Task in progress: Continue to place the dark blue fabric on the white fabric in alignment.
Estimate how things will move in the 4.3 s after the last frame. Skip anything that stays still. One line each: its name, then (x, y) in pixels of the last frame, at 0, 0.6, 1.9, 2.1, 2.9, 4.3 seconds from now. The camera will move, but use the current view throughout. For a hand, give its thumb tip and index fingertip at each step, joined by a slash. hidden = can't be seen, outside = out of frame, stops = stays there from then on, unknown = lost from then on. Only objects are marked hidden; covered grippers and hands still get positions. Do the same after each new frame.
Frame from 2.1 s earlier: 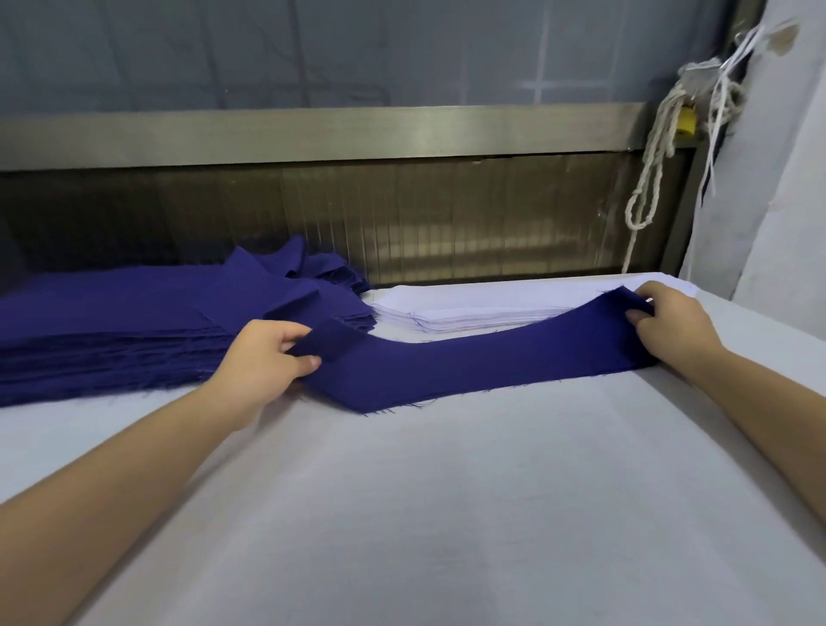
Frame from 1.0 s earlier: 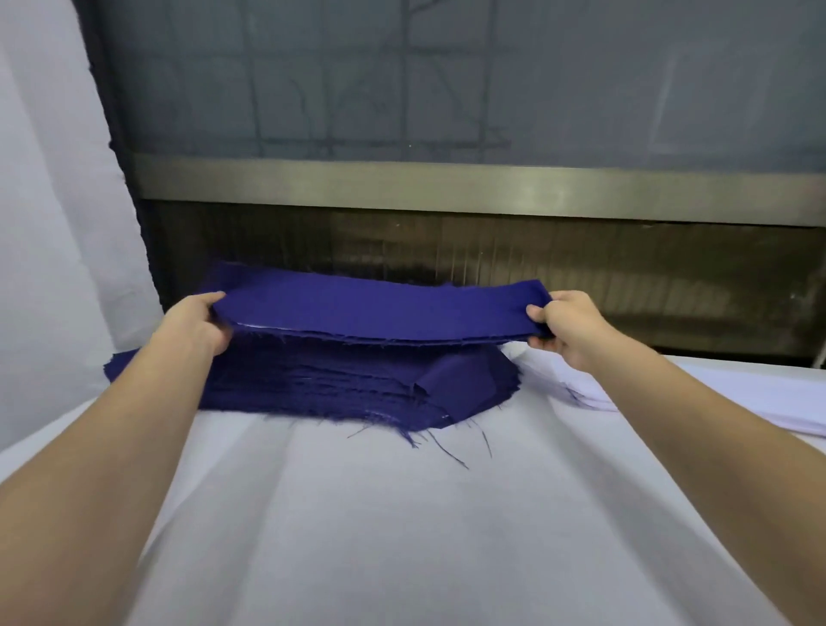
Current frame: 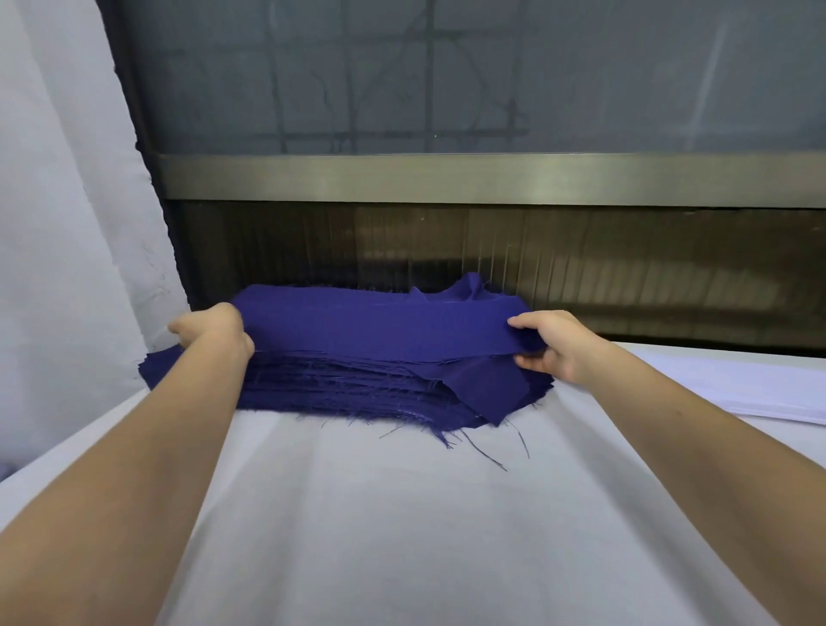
stacked dark blue fabric bundle: (381, 325) (398, 328) (335, 330) (337, 331) (448, 355) (448, 355)
dark blue fabric strip: (487, 385) (487, 385) (476, 345) (512, 331) (598, 298) (573, 265)
left hand: (221, 309)/(191, 315) (367, 314)/(360, 286) (383, 291)/(394, 282) (383, 289)/(394, 283) (549, 350)/(548, 302) (560, 272)/(586, 257)
right hand: (503, 323)/(509, 320) (517, 320)/(515, 305) (472, 320)/(472, 323) (523, 291)/(520, 294) (621, 288)/(610, 291) (564, 288)/(556, 278)

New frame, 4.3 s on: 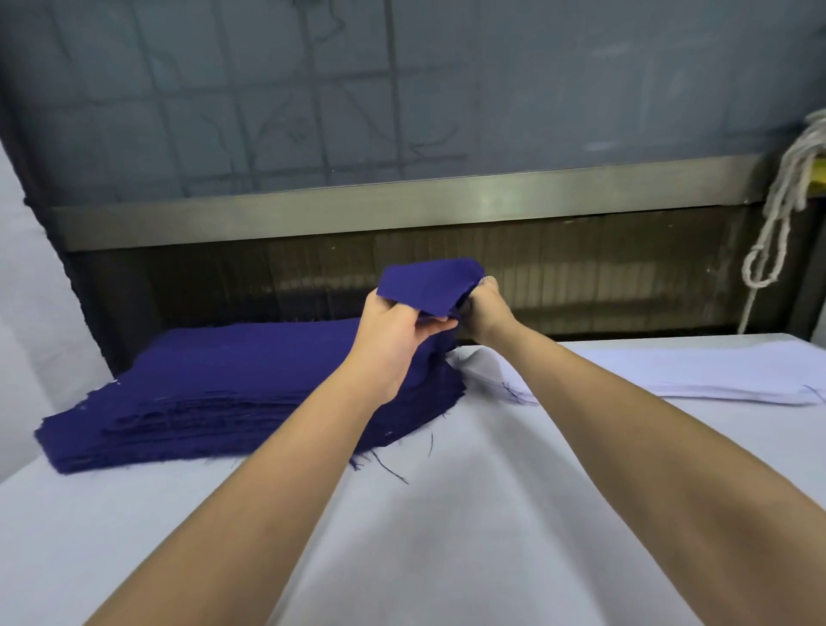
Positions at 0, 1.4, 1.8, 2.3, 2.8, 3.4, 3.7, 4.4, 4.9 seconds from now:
dark blue fabric strip: (430, 287) (465, 352) (508, 372) (532, 453) (533, 470) (560, 466) (573, 467) (575, 459) (585, 461)
left hand: (434, 291)/(448, 277) (360, 333)/(347, 356) (343, 362)/(317, 381) (347, 426)/(340, 445) (333, 471)/(312, 477) (387, 456)/(391, 438) (443, 448)/(458, 433) (470, 435)/(493, 423) (481, 391)/(493, 376)
right hand: (468, 300)/(461, 291) (597, 336)/(600, 348) (594, 326)/(601, 332) (651, 423)/(659, 419) (712, 426)/(693, 421) (738, 408)/(726, 404) (580, 379)/(579, 371) (540, 369)/(543, 386) (529, 366)/(522, 362)

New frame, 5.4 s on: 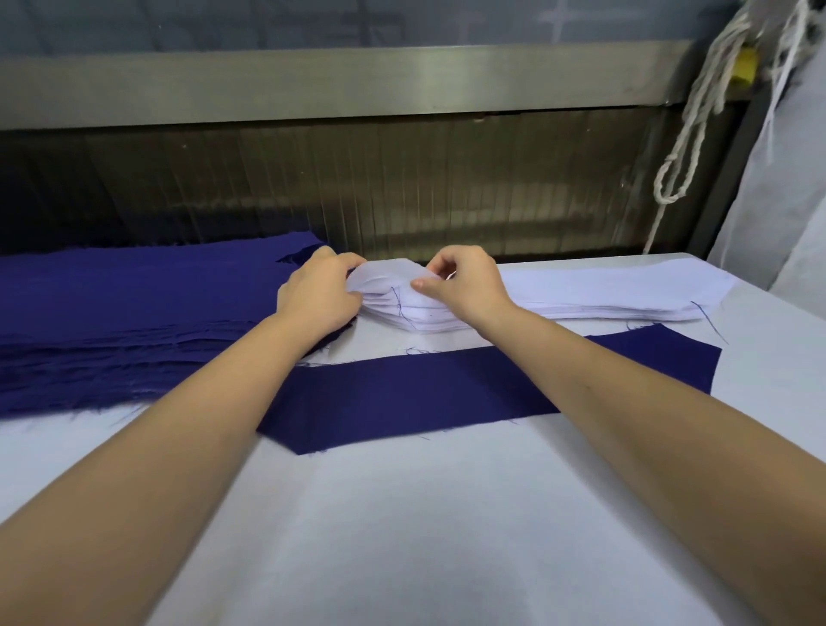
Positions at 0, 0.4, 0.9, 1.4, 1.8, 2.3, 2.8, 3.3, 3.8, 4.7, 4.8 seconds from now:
white fabric strip: (542, 284) (545, 283) (541, 284) (479, 290) (462, 312) (453, 371) (465, 371) (470, 375) (479, 382) stops
left hand: (354, 285)/(366, 261) (362, 248)/(368, 262) (317, 256)/(337, 255) (277, 287)/(291, 275) (275, 318)/(291, 323) (264, 382)/(282, 366) (270, 392)/(292, 384) (255, 381)/(290, 372) (263, 399)/(299, 388) (259, 397)/(302, 404) (271, 402)/(302, 403)
right hand: (413, 280)/(425, 282) (405, 261)/(415, 268) (433, 293)/(444, 261) (535, 270)/(511, 258) (613, 292)/(588, 284) (661, 336)/(619, 331) (662, 343)/(632, 337) (671, 338)/(634, 338) (654, 358)/(636, 364) (673, 353)/(631, 347) (673, 353)/(633, 349)

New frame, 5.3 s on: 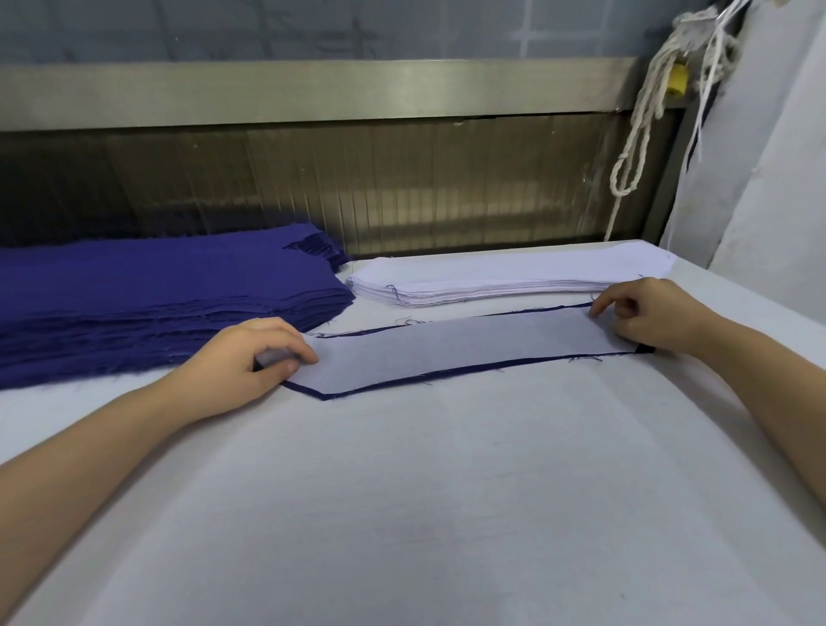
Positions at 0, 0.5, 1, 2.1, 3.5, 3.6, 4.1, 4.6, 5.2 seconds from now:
white fabric strip: (512, 268) (512, 268) (515, 267) (504, 264) (460, 266) (464, 266) (427, 302) (443, 333) (445, 335)
left hand: (295, 365)/(318, 360) (297, 337)/(320, 342) (343, 289)/(360, 288) (353, 284)/(360, 256) (326, 238)/(326, 237) (310, 252)/(309, 243) (293, 312)/(299, 283) (271, 335)/(280, 330) (263, 325)/(284, 328)
right hand: (628, 321)/(595, 320) (569, 296)/(557, 286) (413, 273)/(415, 273) (416, 270)/(419, 270) (470, 236)/(463, 223) (492, 240)/(488, 233) (551, 282)/(535, 278) (592, 298)/(572, 301) (610, 290)/(582, 292)

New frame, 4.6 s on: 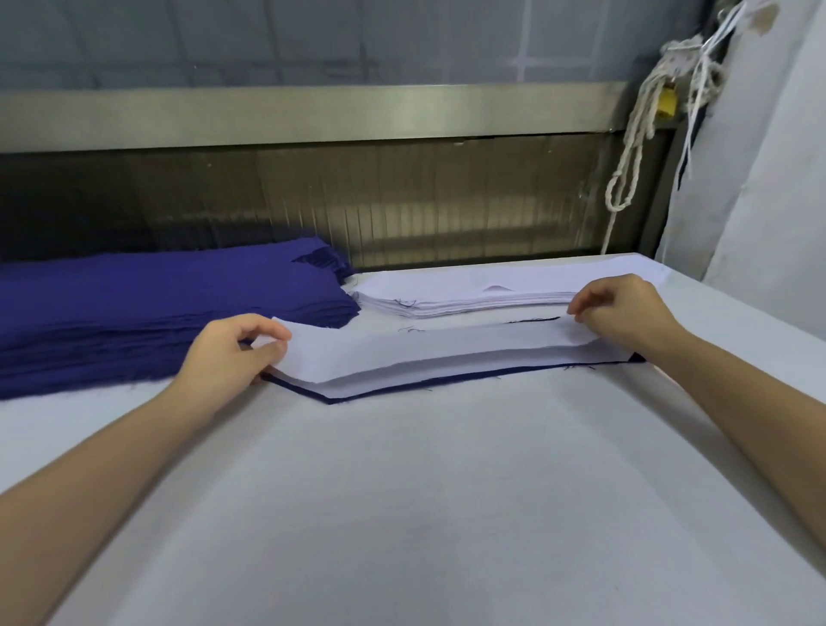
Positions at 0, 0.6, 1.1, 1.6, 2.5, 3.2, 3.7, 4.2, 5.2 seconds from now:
white fabric strip: (445, 342) (448, 344) (456, 350) (453, 349) (458, 350) (464, 349) (465, 350) (465, 349) (465, 377)
left hand: (281, 345)/(290, 340) (274, 335)/(293, 338) (284, 354)/(302, 353) (309, 356)/(307, 330) (301, 371)/(312, 342) (297, 366)/(298, 345) (303, 356)/(305, 345) (305, 352)/(307, 348) (249, 237)/(251, 221)
right hand: (588, 309)/(569, 312) (606, 302)/(579, 303) (614, 308)/(581, 311) (613, 312)/(583, 315) (607, 314)/(578, 325) (611, 311)/(589, 320) (594, 309)/(584, 305) (580, 315)/(568, 315) (313, 246)/(292, 234)

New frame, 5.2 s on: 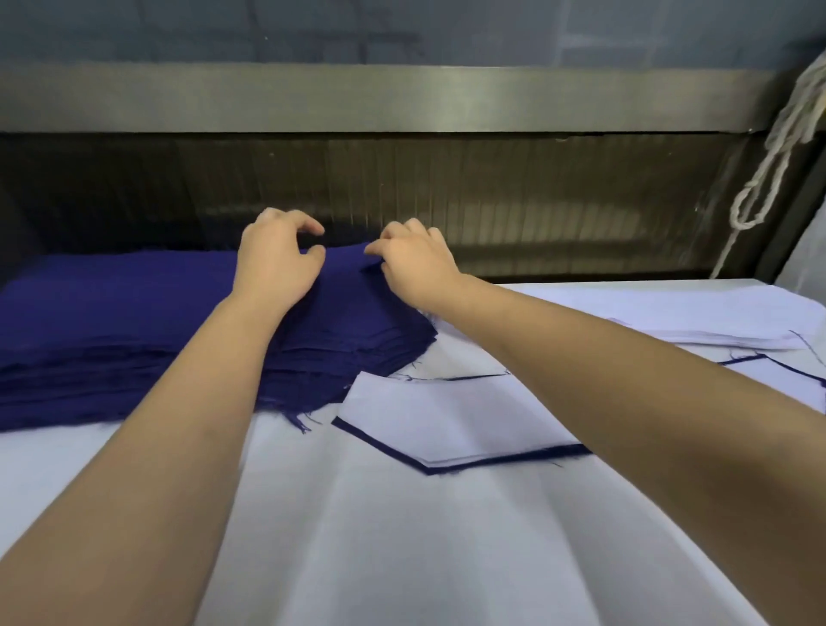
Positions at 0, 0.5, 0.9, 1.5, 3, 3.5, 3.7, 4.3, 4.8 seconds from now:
dark blue fabric strip: (206, 265) (206, 265) (204, 261) (272, 234) (587, 375) (556, 388) (554, 389) (581, 411) (578, 408)
left hand: (316, 242)/(318, 223) (313, 270)/(310, 251) (311, 264)/(308, 255) (294, 253)/(271, 235) (386, 354)/(463, 345) (334, 374)/(359, 346) (333, 367)/(360, 349) (379, 376)/(384, 396) (367, 398)/(396, 402)
right hand: (386, 255)/(361, 238) (359, 250)/(350, 252) (348, 223)/(336, 225) (380, 198)/(368, 201) (772, 294)/(772, 340) (719, 347)/(735, 352) (737, 352)/(740, 342) (747, 359)/(733, 356) (771, 354)/(745, 355)

